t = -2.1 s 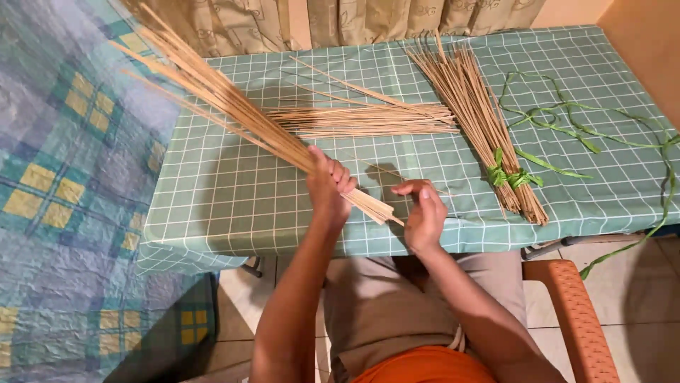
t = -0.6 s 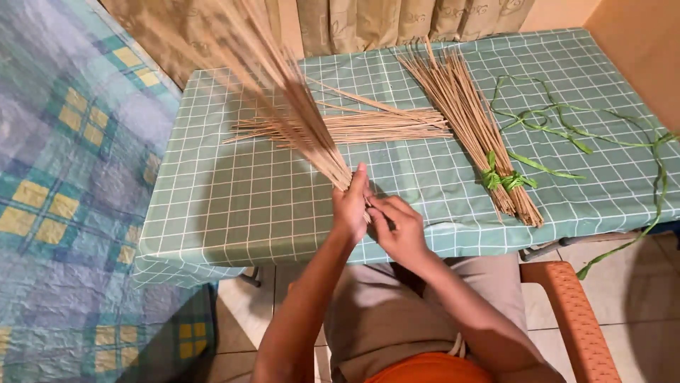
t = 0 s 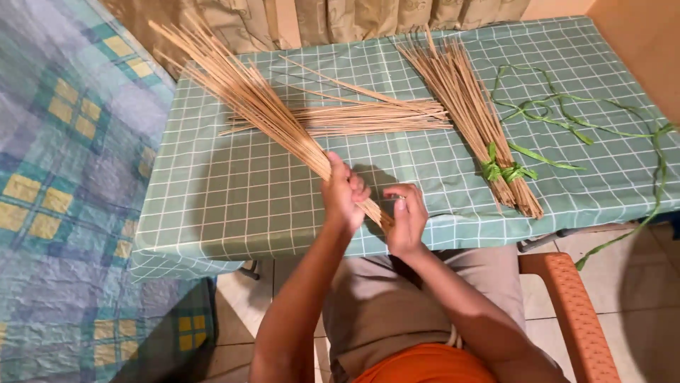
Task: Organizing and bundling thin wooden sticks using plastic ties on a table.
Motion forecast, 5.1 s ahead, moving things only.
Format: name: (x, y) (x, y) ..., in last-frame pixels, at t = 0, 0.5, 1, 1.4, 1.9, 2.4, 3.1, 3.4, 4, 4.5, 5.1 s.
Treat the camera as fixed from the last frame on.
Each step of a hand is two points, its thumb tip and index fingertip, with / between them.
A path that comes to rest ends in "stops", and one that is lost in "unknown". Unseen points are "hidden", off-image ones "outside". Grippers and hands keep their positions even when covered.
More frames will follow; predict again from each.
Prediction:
untied bundle of thin wooden sticks: (276, 122) (277, 124) (282, 108) (276, 122) (305, 114) (310, 108) (311, 111) (295, 111) (275, 112) (251, 137) (271, 137)
single thin wooden stick: hidden hidden hidden hidden hidden hidden (362, 135) (308, 136) (286, 123) hidden hidden
left hand: (328, 154)/(348, 176) (327, 156)/(346, 183) (348, 154)/(354, 188) (362, 170)/(369, 159) (336, 152)/(352, 162) (311, 153)/(351, 163) (312, 153)/(352, 164) (340, 151)/(348, 168) (333, 150)/(336, 165) (288, 149)/(311, 171) (339, 153)/(333, 171)
right hand: (405, 202)/(385, 195) (395, 195)/(382, 192) (388, 200)/(383, 184) (385, 196)/(384, 177) (385, 182)/(377, 175) (423, 134)/(418, 130) (444, 163)/(438, 151) (370, 218)/(357, 196) (368, 221)/(356, 211) (414, 191)/(388, 186) (409, 196)/(388, 191)

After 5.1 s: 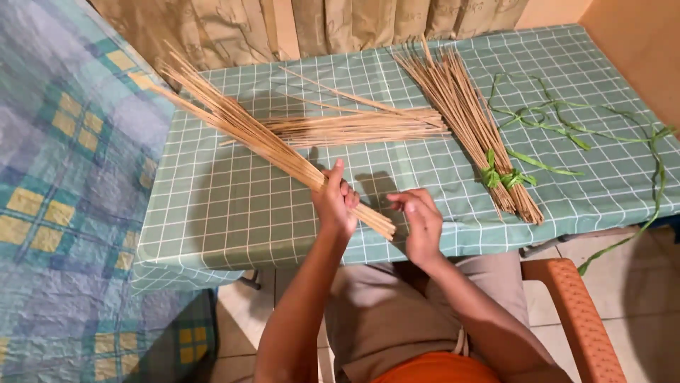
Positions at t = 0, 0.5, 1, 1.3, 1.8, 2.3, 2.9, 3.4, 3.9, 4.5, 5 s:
untied bundle of thin wooden sticks: (273, 147) (276, 132) (273, 135) (271, 132) (272, 134) (277, 132) (282, 126) (274, 127) (275, 126) (269, 130) (271, 129)
single thin wooden stick: hidden hidden hidden (347, 138) (356, 147) (317, 154) (312, 145) (302, 140) hidden hidden hidden
left hand: (340, 161)/(334, 179) (345, 163)/(344, 184) (339, 163)/(336, 184) (338, 163)/(336, 183) (327, 161)/(337, 183) (323, 162)/(350, 165) (344, 160)/(352, 174) (343, 159)/(349, 174) (335, 160)/(350, 181) (329, 160)/(345, 180) (332, 160)/(344, 182)
right hand: (410, 203)/(389, 199) (391, 205)/(376, 201) (389, 192)/(383, 185) (423, 151)/(417, 135) (445, 175)/(442, 156) (390, 203)/(385, 200) (377, 211)/(370, 204) (377, 213)/(371, 207) (373, 213)/(370, 211) (374, 218)/(371, 210) (376, 218)/(369, 212)

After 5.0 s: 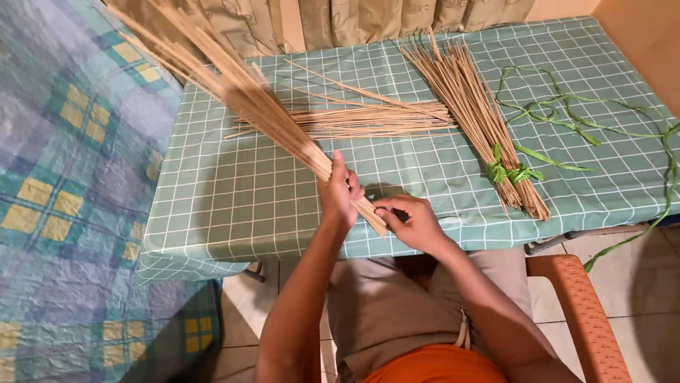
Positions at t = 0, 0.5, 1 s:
untied bundle of thin wooden sticks: (274, 121) (285, 114) (293, 114)
left hand: (335, 153)/(348, 176) (353, 155)/(357, 174) (317, 160)/(355, 173)
right hand: (379, 211)/(373, 205) (380, 213)/(374, 206) (371, 229)/(371, 212)

